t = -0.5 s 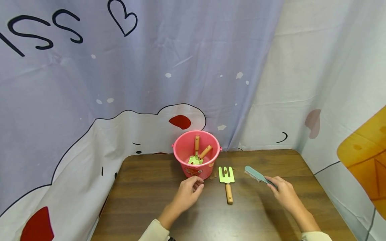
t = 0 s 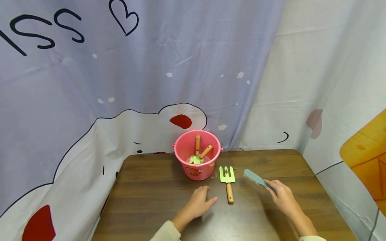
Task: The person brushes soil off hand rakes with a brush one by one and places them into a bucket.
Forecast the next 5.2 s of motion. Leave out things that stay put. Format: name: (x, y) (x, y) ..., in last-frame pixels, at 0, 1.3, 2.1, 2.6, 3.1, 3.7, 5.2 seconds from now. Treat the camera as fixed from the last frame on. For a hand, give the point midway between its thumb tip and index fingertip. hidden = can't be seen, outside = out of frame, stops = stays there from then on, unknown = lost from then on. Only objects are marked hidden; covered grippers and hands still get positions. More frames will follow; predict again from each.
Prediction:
teal cleaning brush: (259, 180) (257, 180) (251, 181) (252, 180) (252, 181) (253, 181) (239, 181)
left hand: (214, 192) (226, 189) (229, 193) (229, 193) (229, 190) (228, 188) (229, 191)
right hand: (264, 183) (261, 182) (255, 184) (256, 183) (256, 183) (257, 183) (243, 182)

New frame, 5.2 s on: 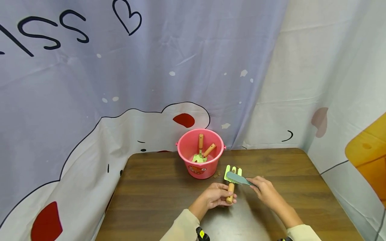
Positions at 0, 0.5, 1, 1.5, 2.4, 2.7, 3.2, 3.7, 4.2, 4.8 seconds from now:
teal cleaning brush: (242, 180) (244, 174) (248, 167) (249, 169) (244, 176) (245, 172) (248, 166) (247, 167) (243, 180) (243, 173)
right hand: (247, 181) (248, 175) (252, 168) (253, 171) (249, 177) (249, 173) (250, 166) (250, 168) (248, 181) (247, 174)

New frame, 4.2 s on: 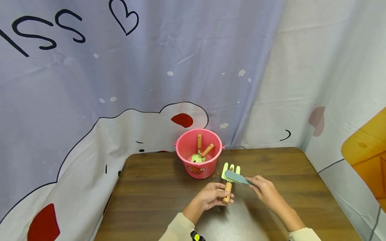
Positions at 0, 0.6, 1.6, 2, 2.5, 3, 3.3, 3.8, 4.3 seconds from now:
teal cleaning brush: (242, 179) (241, 173) (245, 168) (240, 180) (242, 175) (243, 169) (247, 165) (243, 175) (241, 178)
right hand: (247, 180) (246, 173) (249, 169) (245, 181) (246, 176) (247, 170) (250, 166) (248, 176) (245, 179)

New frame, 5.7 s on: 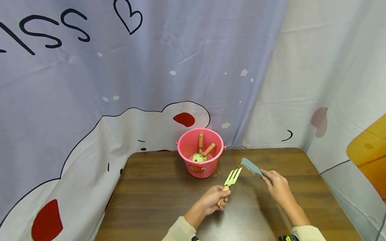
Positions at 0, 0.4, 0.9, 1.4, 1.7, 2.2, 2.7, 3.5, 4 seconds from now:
teal cleaning brush: (256, 169) (254, 170) (248, 175) (241, 181) (241, 180) (242, 175) (245, 167) (240, 177) (244, 171)
right hand: (260, 172) (258, 173) (253, 177) (246, 182) (246, 182) (246, 176) (249, 169) (246, 178) (248, 172)

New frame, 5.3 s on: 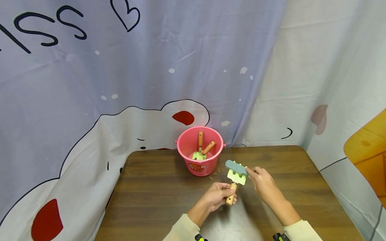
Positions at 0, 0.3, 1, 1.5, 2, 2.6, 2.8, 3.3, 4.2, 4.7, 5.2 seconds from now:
teal cleaning brush: (242, 170) (249, 165) (246, 175) (253, 166) (259, 167) (261, 168) (262, 168) (260, 169) (259, 171) stops
green three-pronged hand rake with wooden handle: (234, 183) (236, 185) (230, 181) (230, 183) (216, 170) (198, 154) (193, 150) (189, 146) (193, 149) (195, 154) (195, 155)
left hand: (235, 189) (236, 190) (231, 186) (230, 188) (216, 174) (197, 159) (191, 154) (187, 152) (190, 148) (193, 145) (194, 146)
right hand: (247, 171) (252, 166) (251, 177) (256, 169) (263, 169) (265, 170) (266, 171) (263, 170) (263, 173) stops

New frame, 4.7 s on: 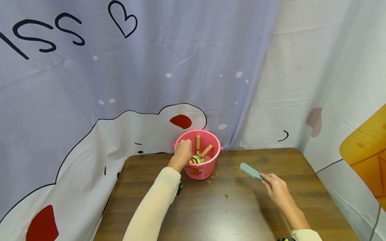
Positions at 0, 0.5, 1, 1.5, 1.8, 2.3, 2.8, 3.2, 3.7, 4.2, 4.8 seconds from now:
teal cleaning brush: (256, 174) (256, 174) (257, 174) (257, 174) (257, 175) (258, 173) (262, 173) (264, 176) (262, 183) (261, 195) (259, 201)
left hand: (191, 149) (192, 150) (193, 149) (196, 148) (197, 148) (197, 146) (192, 145) (182, 157) (175, 175) (176, 182) (177, 184)
right hand: (260, 176) (260, 176) (262, 177) (261, 176) (262, 177) (263, 175) (266, 176) (267, 181) (265, 188) (262, 200) (261, 206)

